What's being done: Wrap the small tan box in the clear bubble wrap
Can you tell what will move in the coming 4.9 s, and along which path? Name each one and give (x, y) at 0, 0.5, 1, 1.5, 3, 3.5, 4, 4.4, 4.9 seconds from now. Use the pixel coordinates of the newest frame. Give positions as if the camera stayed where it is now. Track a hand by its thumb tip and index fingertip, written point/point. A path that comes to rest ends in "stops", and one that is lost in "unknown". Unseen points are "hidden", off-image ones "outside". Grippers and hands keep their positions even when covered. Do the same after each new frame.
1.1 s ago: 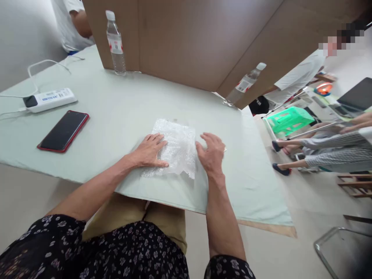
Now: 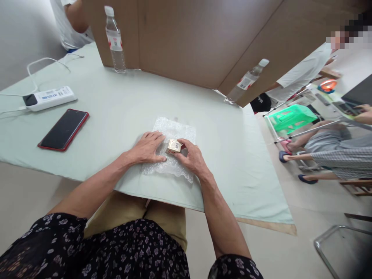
clear bubble wrap sheet: (172, 150) (172, 150) (172, 150) (173, 145) (174, 138) stops
left hand: (165, 158)/(166, 139) (165, 159)/(166, 139) (165, 158)/(166, 138) (165, 154)/(166, 139) (162, 141)/(158, 144) (159, 137)/(149, 133) (158, 144)/(147, 146) (159, 144)/(151, 146) (155, 138)/(151, 136)
right hand: (175, 153)/(176, 141) (177, 154)/(176, 140) (176, 162)/(176, 158) (176, 164)/(172, 165) (176, 147)/(178, 147) (173, 150)/(174, 144) stops

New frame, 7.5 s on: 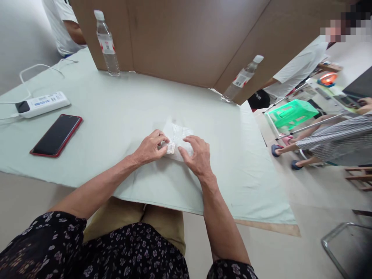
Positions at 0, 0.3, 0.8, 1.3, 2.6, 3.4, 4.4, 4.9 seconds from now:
left hand: (165, 146)/(169, 143) (166, 149)/(169, 144) (167, 148)/(170, 144) (168, 148)/(170, 145) (169, 152)/(170, 151) (170, 148)/(172, 142) (169, 151)/(170, 149) (168, 151)/(174, 136)
right hand: (179, 148)/(181, 141) (188, 146)/(192, 145) (185, 148)/(190, 143) (180, 149)/(186, 135) (174, 147)/(175, 136) (171, 156)/(170, 137) (178, 137)/(166, 128) (178, 134)/(173, 136)

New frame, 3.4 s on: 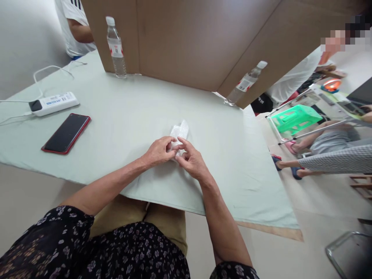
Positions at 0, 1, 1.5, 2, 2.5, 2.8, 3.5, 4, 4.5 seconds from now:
clear bubble wrap sheet: (179, 139) (178, 142) (177, 144) (178, 142) (181, 144) (180, 145) (176, 154) (176, 153) (174, 149)
left hand: (175, 150)/(177, 143) (173, 152)/(175, 150) (173, 152)/(179, 137) (174, 152)/(179, 146) (174, 152)/(177, 145) (174, 152)/(173, 135) (172, 154)/(171, 148) (177, 150)/(173, 152) (177, 153)/(176, 148)
right hand: (176, 157)/(176, 138) (183, 139)/(171, 130) (182, 136)/(178, 137) (186, 134)/(190, 132) (181, 135)/(181, 134) (179, 146)/(179, 146) (174, 163)/(174, 151) (175, 153)/(177, 152) (189, 144)/(192, 138)

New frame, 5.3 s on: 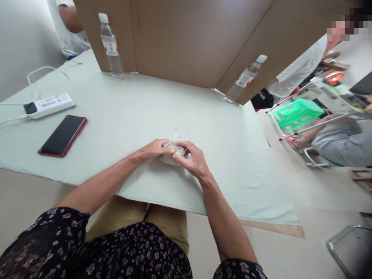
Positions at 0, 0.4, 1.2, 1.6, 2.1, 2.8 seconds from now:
left hand: (178, 150)/(179, 149) (173, 144)/(172, 148) (174, 148)/(173, 148) (172, 148)/(173, 147) (174, 156)/(178, 153) (173, 150)/(176, 150)
right hand: (173, 154)/(174, 146) (171, 155)/(172, 151) (171, 151)/(175, 141) (178, 145)/(175, 145) stops

